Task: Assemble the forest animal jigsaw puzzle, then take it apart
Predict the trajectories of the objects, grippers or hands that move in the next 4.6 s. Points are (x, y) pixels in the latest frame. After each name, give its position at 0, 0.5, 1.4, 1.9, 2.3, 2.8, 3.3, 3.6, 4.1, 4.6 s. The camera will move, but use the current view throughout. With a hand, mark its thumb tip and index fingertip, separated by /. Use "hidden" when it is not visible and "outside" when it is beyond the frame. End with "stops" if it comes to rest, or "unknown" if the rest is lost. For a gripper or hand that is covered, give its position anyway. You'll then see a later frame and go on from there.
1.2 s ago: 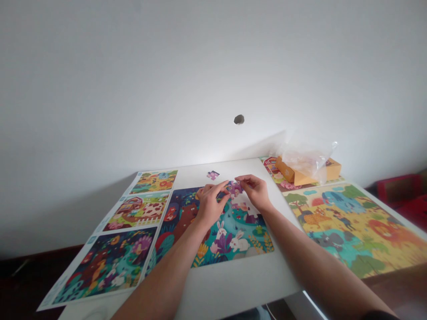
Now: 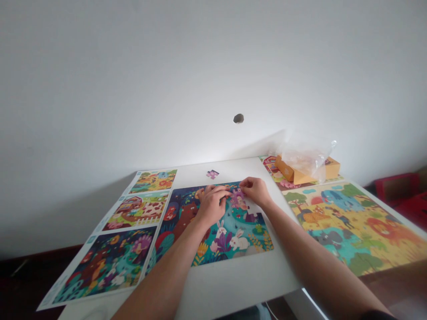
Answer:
pink and purple edge puzzle piece: (202, 193) (202, 193) (202, 193) (202, 193) (209, 193) (216, 193) (223, 195) (222, 193) (230, 180) (233, 180)
left hand: (224, 197)/(233, 195) (232, 202)/(234, 200) (234, 203)/(237, 199) (235, 203)/(239, 199) (222, 198)/(223, 185) (218, 195)/(212, 192) (224, 199)/(221, 190) (227, 195)/(224, 193) (227, 186)/(221, 180) (229, 188)/(225, 178)
right hand: (244, 188)/(240, 187) (244, 190)/(239, 189) (242, 191)/(238, 190) (247, 191)/(239, 192) (245, 196)/(237, 197) (244, 192)/(236, 192) (235, 196)/(232, 194) (236, 200)/(232, 199) (238, 182)/(239, 188) (242, 179)/(243, 185)

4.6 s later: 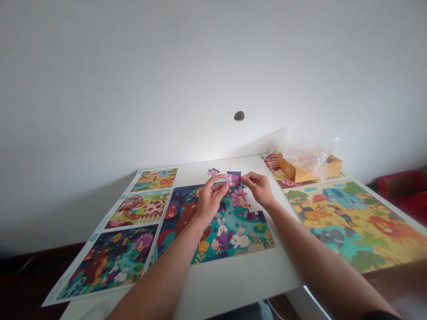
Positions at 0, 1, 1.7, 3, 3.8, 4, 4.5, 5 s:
pink and purple edge puzzle piece: (234, 179) (243, 179) (250, 184) (248, 193) (248, 192) (247, 193) (249, 196) (246, 193)
left hand: (230, 186)/(225, 176) (235, 195)/(234, 176) (236, 203)/(242, 200) (237, 203)/(243, 201) (238, 205)/(247, 200) (238, 205)/(247, 200) (238, 205)/(247, 199) (242, 204)/(241, 188)
right hand: (243, 177)/(244, 183) (249, 174)/(246, 175) (257, 184)/(253, 181) (255, 193)/(252, 190) (253, 193)/(251, 188) (252, 192)/(253, 190) (249, 197)/(255, 194) (245, 191)/(246, 185)

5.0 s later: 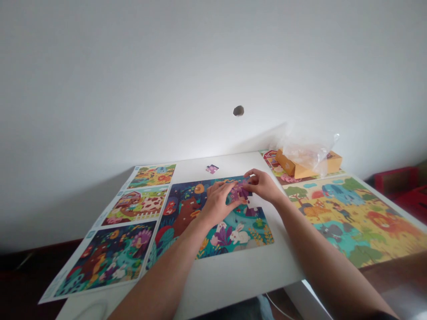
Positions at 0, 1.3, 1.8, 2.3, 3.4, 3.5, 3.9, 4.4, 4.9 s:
pink and purple edge puzzle piece: (245, 189) (255, 174) (253, 199) stops
left hand: (241, 200)/(240, 184) (242, 201)/(242, 194) (243, 213)/(249, 210) (243, 214)/(250, 210) (244, 215)/(250, 211) (244, 215)/(250, 210) (244, 214)/(253, 208) (244, 213)/(251, 208) (241, 209)/(247, 207)
right hand: (244, 187)/(245, 181) (257, 167)/(259, 167) (255, 193)/(253, 191) (255, 193)/(254, 190) (255, 196)/(253, 194) (255, 197)/(253, 194) (253, 195)/(252, 189) (255, 189)/(250, 188) (211, 174)/(221, 165)

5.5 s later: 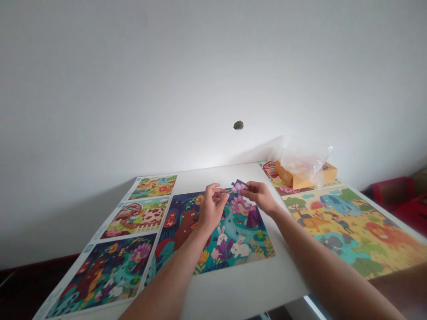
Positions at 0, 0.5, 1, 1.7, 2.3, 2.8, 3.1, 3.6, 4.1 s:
pink and navy corner puzzle piece: (239, 187) (238, 193) (237, 194) (257, 177) (248, 199) stops
left hand: (228, 196)/(224, 188) (229, 196)/(228, 194) (232, 198)/(230, 189) (229, 198)/(233, 192) (238, 214)/(248, 207) (243, 217)/(249, 206) stops
right hand: (239, 193)/(245, 196) (240, 190)/(241, 195) (240, 193)/(243, 195) (259, 178)/(259, 175) (253, 195)/(251, 195) (253, 196)/(250, 196) (252, 196)/(250, 195) (251, 194)/(249, 195) (250, 198)/(247, 198)

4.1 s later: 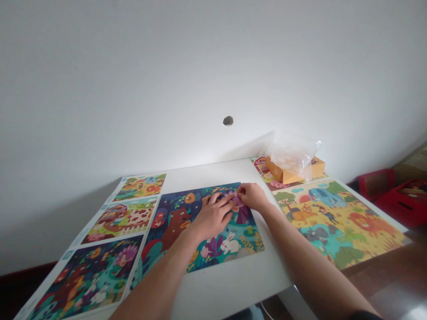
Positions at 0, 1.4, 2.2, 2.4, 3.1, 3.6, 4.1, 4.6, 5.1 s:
stack of puzzle pieces: hidden hidden (178, 196) (172, 194) (185, 190) (173, 188) (169, 188) (181, 189) (173, 192)
left hand: (231, 213)/(239, 202) (182, 199)/(176, 196) (181, 189)/(180, 197) (176, 186)/(176, 194) (182, 185)/(186, 186) (178, 185)/(176, 184) (172, 183)/(170, 183) (181, 184)/(182, 183) (174, 188)/(172, 181)
right hand: (242, 194)/(239, 195) (197, 198)/(198, 187) (190, 192)/(188, 192) (192, 187)/(191, 187) (190, 186)/(192, 185) (175, 215)/(184, 207) (177, 228)/(180, 215) (188, 189)/(192, 181) (179, 212)/(181, 205)

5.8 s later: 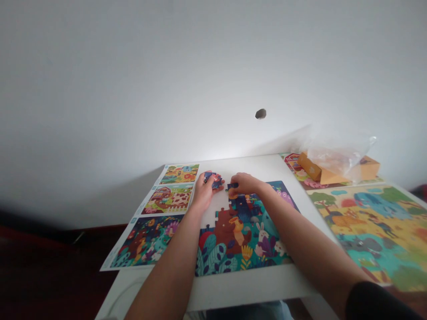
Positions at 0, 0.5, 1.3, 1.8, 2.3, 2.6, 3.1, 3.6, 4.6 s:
stack of puzzle pieces: (213, 180) (224, 184) (225, 181) (228, 181) (234, 188) (229, 182) (233, 189) (218, 181) (233, 191)
left hand: (217, 175)/(213, 173) (227, 178)/(225, 172) (228, 180)/(225, 168) (230, 186)/(231, 171) (232, 194)/(241, 178) (230, 188)/(231, 172) (237, 192)/(238, 176) (226, 181)/(219, 168) (239, 193)/(240, 179)
right hand: (231, 194)/(232, 188) (229, 183)/(229, 185) (236, 169)/(232, 167) (237, 176)/(231, 167) (243, 178)/(237, 170) (254, 189)/(249, 178) (239, 183)/(241, 177) (233, 203)/(235, 194) (253, 188)/(250, 175)

